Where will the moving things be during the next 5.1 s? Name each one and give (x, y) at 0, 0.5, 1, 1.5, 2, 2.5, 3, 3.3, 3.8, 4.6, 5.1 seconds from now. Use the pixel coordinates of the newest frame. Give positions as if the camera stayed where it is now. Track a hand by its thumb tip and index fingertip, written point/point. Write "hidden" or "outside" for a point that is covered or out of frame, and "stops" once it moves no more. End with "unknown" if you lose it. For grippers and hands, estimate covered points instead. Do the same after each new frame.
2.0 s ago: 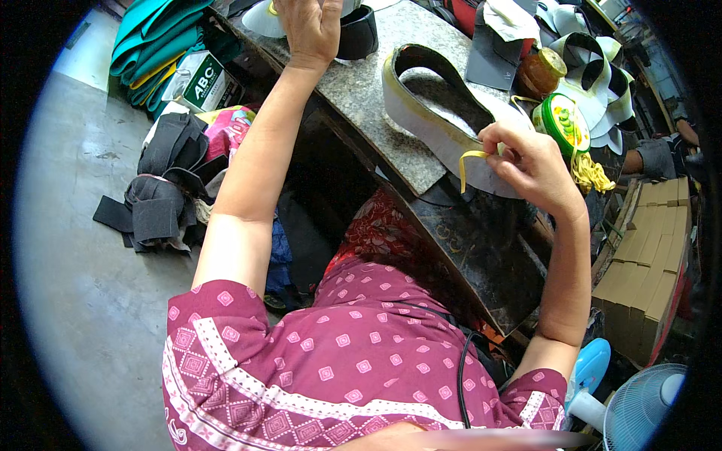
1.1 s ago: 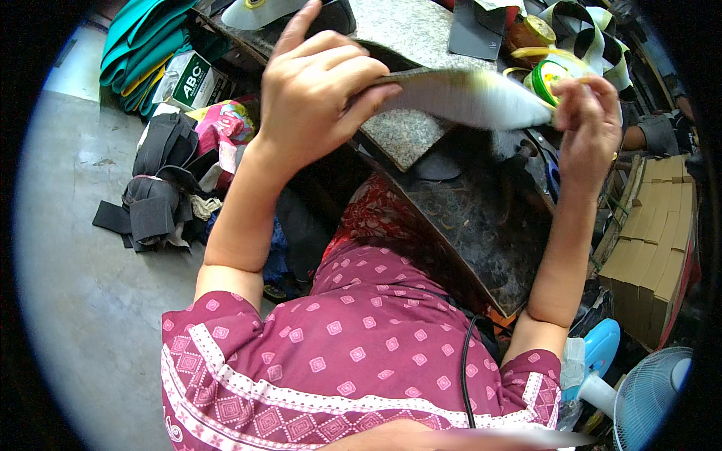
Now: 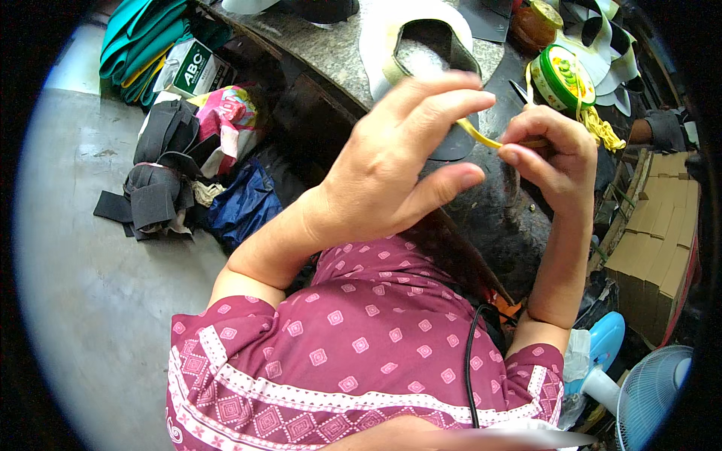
grey shoe upper with glued edge: (420, 47) (420, 64) (422, 64) (430, 45) (438, 68) (468, 84) (468, 111) (442, 130) (424, 120) (422, 123) (427, 140)
thin yellow tape: (485, 139) (458, 105) (458, 98) (469, 93) (467, 111) (474, 102) (467, 109) (445, 120) (447, 132) (446, 134) (445, 143)
left hand: (470, 166)/(480, 131) (414, 109)/(407, 102) (410, 90)/(400, 83) (457, 110)/(461, 78) (440, 126)/(433, 107) (456, 122)/(452, 112) (434, 131)/(459, 87) (415, 149)/(441, 103) (415, 170)/(437, 129) (434, 159)/(439, 116) (423, 181)/(434, 127)
right hand: (498, 154)/(505, 144) (483, 115)/(488, 106) (485, 101)/(486, 99) (482, 95)/(483, 91) (483, 116)/(481, 111) (490, 103)/(485, 94) (488, 111)/(500, 97) (479, 104)/(488, 91) (477, 104)/(487, 94) (462, 130)/(473, 116) (463, 122)/(472, 113)

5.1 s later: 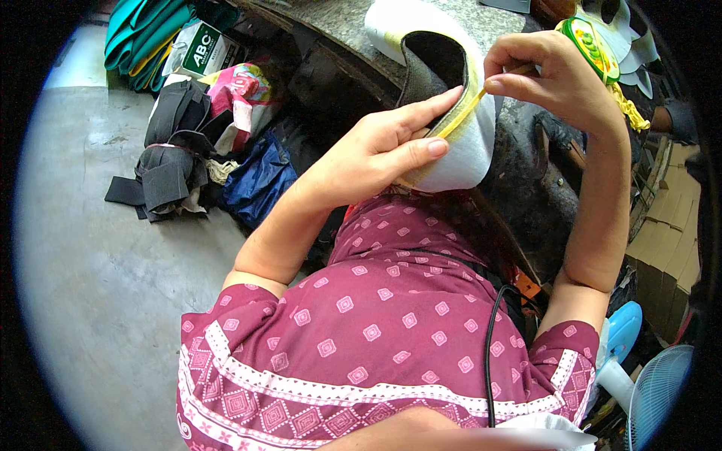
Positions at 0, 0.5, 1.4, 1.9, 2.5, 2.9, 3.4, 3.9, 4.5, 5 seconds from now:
grey shoe upper with glued edge: (451, 99) (452, 97) (465, 97) (469, 95) (469, 89) (489, 65) (491, 71) (491, 76) (489, 92) (498, 111)
thin yellow tape: (469, 108) (472, 103) (487, 80) (479, 76) (500, 53) (501, 68) (509, 74) (503, 77) (503, 84) (502, 95)
left hand: (447, 145)/(457, 92) (448, 137)/(461, 96) (468, 105)/(472, 63) (469, 116)/(471, 68) (484, 70)/(488, 42) (475, 74)/(484, 52) (490, 95)/(491, 78) (472, 67)/(481, 54) (482, 95)/(475, 80) (494, 107)/(481, 92)
right hand: (487, 87)/(496, 79) (492, 87)/(501, 78) (488, 94)/(501, 72) (492, 61)/(496, 56) (513, 52)/(517, 44) (526, 71)/(527, 64) (522, 69)/(520, 62) (518, 87)/(515, 81) (521, 85)/(519, 80) (513, 91)/(514, 84)

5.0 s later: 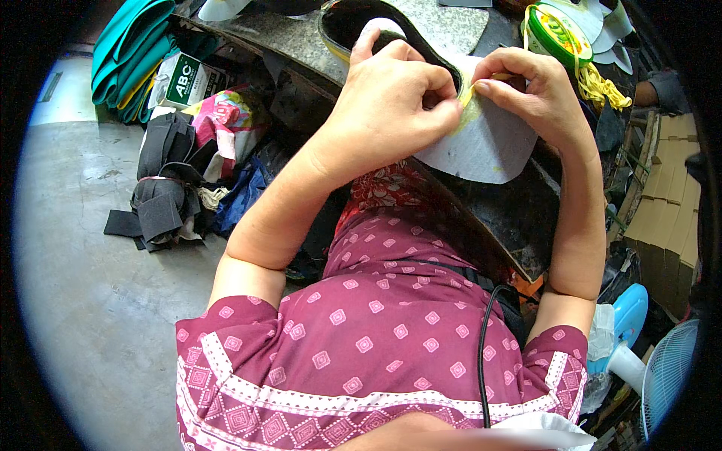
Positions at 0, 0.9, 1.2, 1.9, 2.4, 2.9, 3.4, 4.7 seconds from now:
grey shoe upper with glued edge: (465, 113) (446, 130) (446, 111) (450, 118) (455, 118) (459, 112) (450, 112) (458, 122)
thin yellow tape: (468, 96) (470, 103) (463, 94) (464, 104) (472, 96) (472, 85) (471, 73) (480, 80)
left hand: (460, 110)/(446, 97) (459, 115)/(451, 98) (428, 92)/(442, 78) (442, 109)/(441, 94) (459, 108)/(453, 89) (463, 95)/(458, 90) (459, 105)/(462, 96) (470, 106)/(472, 105)
right hand: (480, 90)/(481, 83) (481, 101)/(485, 89) (482, 102)/(483, 84) (483, 107)/(487, 95) (484, 85)/(487, 75) (478, 75)/(481, 70) (487, 67)/(488, 61) (489, 75)/(492, 55)

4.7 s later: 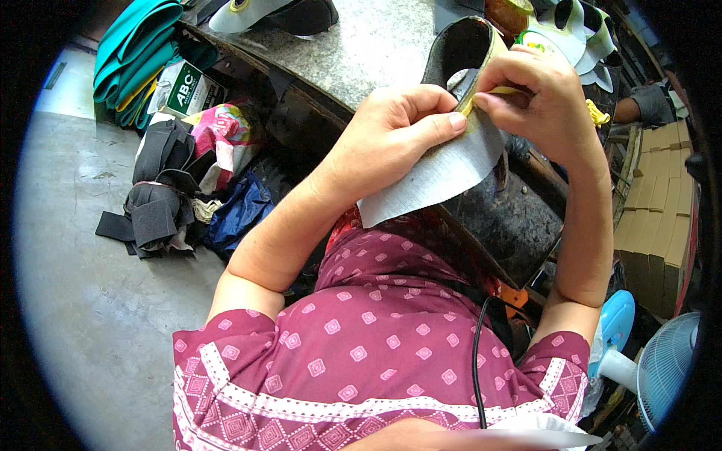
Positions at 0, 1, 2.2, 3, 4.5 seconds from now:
grey shoe upper with glued edge: (451, 141) (439, 129) (458, 147) (435, 168) (440, 148)
thin yellow tape: (472, 104) (468, 101) (487, 91) (469, 116) (478, 101)
left hand: (462, 126)/(464, 126) (454, 109)/(458, 84) (464, 139)/(476, 95) (450, 151)/(452, 110) (464, 114)/(457, 72)
right hand: (480, 99)/(483, 81) (487, 110)/(489, 95) (502, 77)/(508, 74) (480, 101)/(486, 87) (483, 79)/(488, 72)

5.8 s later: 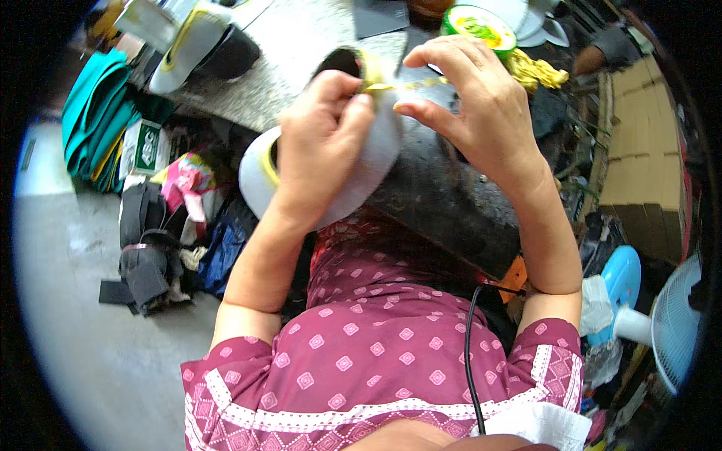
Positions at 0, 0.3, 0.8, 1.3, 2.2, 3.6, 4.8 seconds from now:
grey shoe upper with glued edge: (355, 152) (344, 129) (327, 131) (338, 132) (352, 144) (386, 63) (333, 23)
thin yellow tape: (417, 83) (444, 62) (410, 80) (419, 35) (424, 59) (523, 40) (454, 52)
blue-handled scissors: hidden (493, 97) (498, 111) (512, 122) (481, 116) (410, 184) (410, 184)
left hand: (364, 97)/(360, 91) (335, 65)/(335, 62) (337, 63)/(333, 63) (356, 51)/(368, 48) (381, 64)/(392, 57) (382, 74)/(390, 49) outside
right hand: (410, 98)/(423, 68) (520, 132)/(518, 124) (528, 138)/(520, 114) (509, 156)/(515, 128) (489, 158)/(511, 113) (422, 145)/(420, 127) (435, 108)/(434, 102)

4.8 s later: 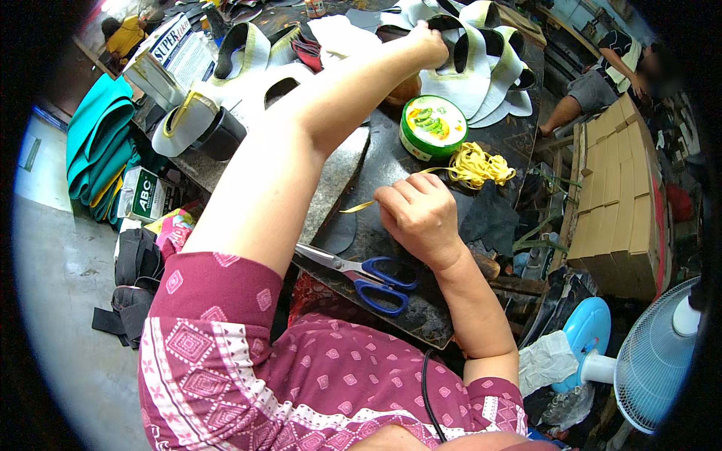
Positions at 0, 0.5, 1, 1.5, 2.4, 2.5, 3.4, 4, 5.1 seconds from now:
thin yellow tape: (367, 205) (385, 201) (464, 138) (442, 101) (473, 97) (474, 98) (498, 79) (463, 155) (445, 237)
grey shoe upper with glued edge: (457, 68) (474, 73) (485, 64) (461, 46) (466, 32) (455, 40) (305, 178) (336, 213) (336, 213)
grey shoe upper with glued edge: (499, 79) (499, 79) (510, 89) (505, 72) (493, 71) (476, 76) stops
left hand: (425, 59)/(427, 57) (450, 36)/(448, 32) (478, 30)/(468, 26) (492, 26)/(474, 28) outside outside (370, 231)/(366, 208) (471, 124)/(472, 105) (420, 200)/(431, 195)
right hand: (388, 204)/(386, 200) (388, 202)/(389, 197) (468, 135)/(469, 127) (450, 92)/(450, 89) (477, 87)/(476, 84) (476, 91)/(476, 87) (495, 102)/(485, 94) (472, 111)/(465, 101) (495, 136)/(496, 132)

